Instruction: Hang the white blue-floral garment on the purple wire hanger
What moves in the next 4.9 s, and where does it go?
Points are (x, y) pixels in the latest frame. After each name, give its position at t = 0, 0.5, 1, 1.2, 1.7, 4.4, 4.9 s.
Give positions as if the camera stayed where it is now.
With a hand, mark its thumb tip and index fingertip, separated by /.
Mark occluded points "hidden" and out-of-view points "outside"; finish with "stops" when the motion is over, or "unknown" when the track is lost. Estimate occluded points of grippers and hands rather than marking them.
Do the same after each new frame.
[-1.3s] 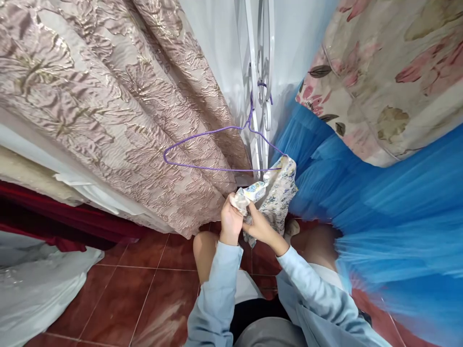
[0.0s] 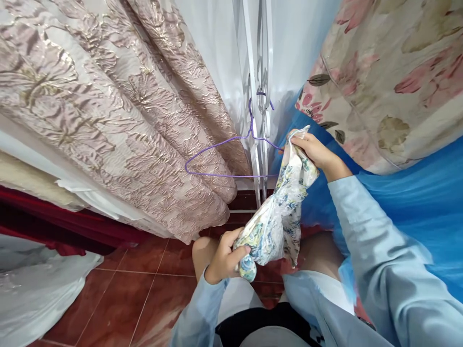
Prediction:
white blue-floral garment: (279, 214) (252, 197) (252, 185) (253, 184) (259, 190) hidden (253, 201)
purple wire hanger: (250, 146) (250, 145) (251, 142) (252, 143) (252, 140) hidden (264, 144)
left hand: (248, 247)/(248, 244) (188, 188)/(192, 190) (208, 134)/(214, 138) (227, 145)/(225, 133) (213, 158)/(213, 164) unknown
right hand: (287, 141)/(290, 142) (286, 154)/(286, 151) (282, 152)/(284, 152) (282, 153)/(285, 153) (305, 153)/(303, 159) (266, 279)/(255, 268) (269, 231)/(270, 229)

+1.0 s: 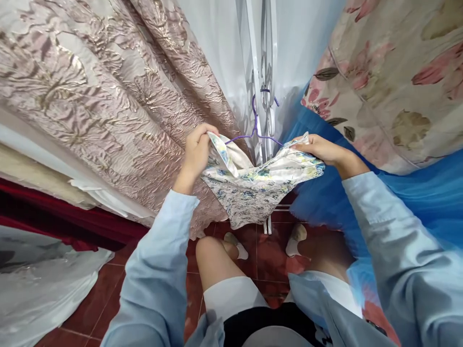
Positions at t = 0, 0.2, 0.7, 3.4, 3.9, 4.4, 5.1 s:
white blue-floral garment: (257, 185) (258, 184) (264, 189) hidden (258, 200) (262, 195) (285, 193)
purple wire hanger: (255, 141) (256, 141) (256, 139) hidden (269, 142) (271, 141) (273, 141)
left hand: (212, 134)/(218, 138) (231, 144)/(229, 132) (217, 158)/(218, 163) unknown
right hand: (288, 151)/(289, 151) (287, 152)/(291, 151) (311, 152)/(310, 157) (272, 280)/(260, 268) (274, 231)/(275, 230) (261, 223)/(262, 229) (265, 235)/(269, 244)

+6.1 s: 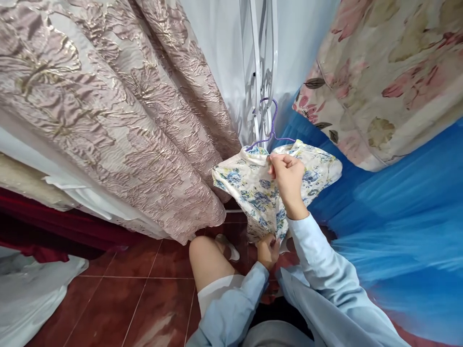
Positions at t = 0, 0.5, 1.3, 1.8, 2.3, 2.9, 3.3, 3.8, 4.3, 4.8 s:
white blue-floral garment: (269, 185) (271, 183) (273, 183) (273, 183) (268, 183) (288, 178) (293, 178) (291, 183) (295, 192) (304, 208)
purple wire hanger: (272, 138) (271, 138) (270, 138) (269, 140) (267, 139) (266, 145) (268, 146) (266, 147) (266, 147) (273, 144)
left hand: (279, 240)/(276, 248) (260, 181)/(262, 169) (274, 166)/(272, 169) (237, 155)/(240, 158) (204, 170)/(206, 168) (253, 188)/(255, 193) (291, 208)/(295, 195) (297, 225)/(298, 210) (309, 231)/(311, 221) (304, 235)/(306, 238)
right hand: (271, 155)/(269, 166) (277, 171)/(277, 176) (272, 169)/(277, 180) (266, 199)/(269, 206) (264, 207)/(264, 211) (258, 216)/(262, 198) (285, 211)/(281, 207) (284, 225)/(279, 224) unknown

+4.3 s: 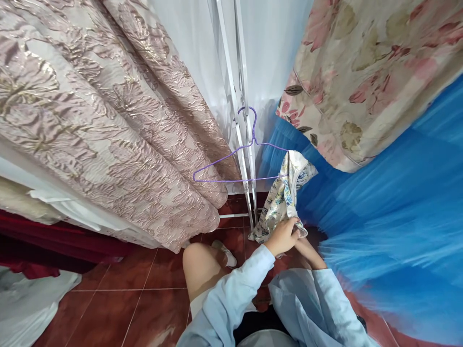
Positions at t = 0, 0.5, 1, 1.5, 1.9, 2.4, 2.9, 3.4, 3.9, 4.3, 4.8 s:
white blue-floral garment: (284, 195) (294, 211) (291, 247) (278, 271) (274, 251) (236, 227) (243, 216) (238, 217) (237, 215) (242, 212) (247, 219)
purple wire hanger: (251, 152) (258, 149) (258, 149) (258, 149) (258, 149) (258, 149) (258, 149) (258, 149) (258, 149) (260, 145) (263, 144)
left hand: (299, 234)/(301, 223) (295, 237)/(297, 241) (283, 234)/(279, 236) (257, 258)/(254, 241) (223, 236)/(219, 235) (191, 179)/(189, 177) (210, 166)/(214, 163) (200, 176)/(202, 175) (217, 166)/(219, 164) (220, 166)/(222, 159) (227, 172)/(227, 162)

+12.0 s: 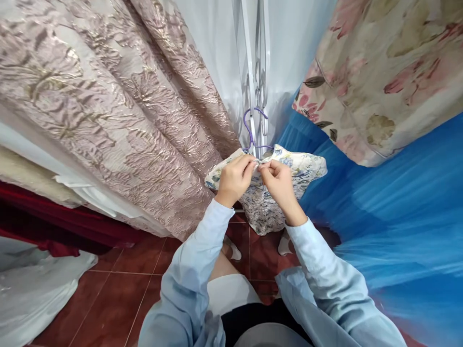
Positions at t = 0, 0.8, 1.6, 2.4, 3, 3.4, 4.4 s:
white blue-floral garment: (264, 190) (241, 188) (248, 199) (294, 245) (313, 247) (296, 225) (271, 197)
purple wire hanger: (254, 147) (239, 150) (231, 149) (250, 150) stops
left hand: (257, 162)/(259, 164) (200, 166)/(186, 173) (222, 198)/(221, 196) (279, 260)/(278, 233) (288, 285)/(286, 256) (260, 243)/(260, 249) (221, 183)/(222, 184)
right hand: (259, 167)/(260, 174) (253, 192)/(260, 187) (248, 207)/(251, 198) (297, 228)/(303, 232) (330, 216)/(335, 222) (309, 196)/(311, 200) (295, 173)/(292, 166)

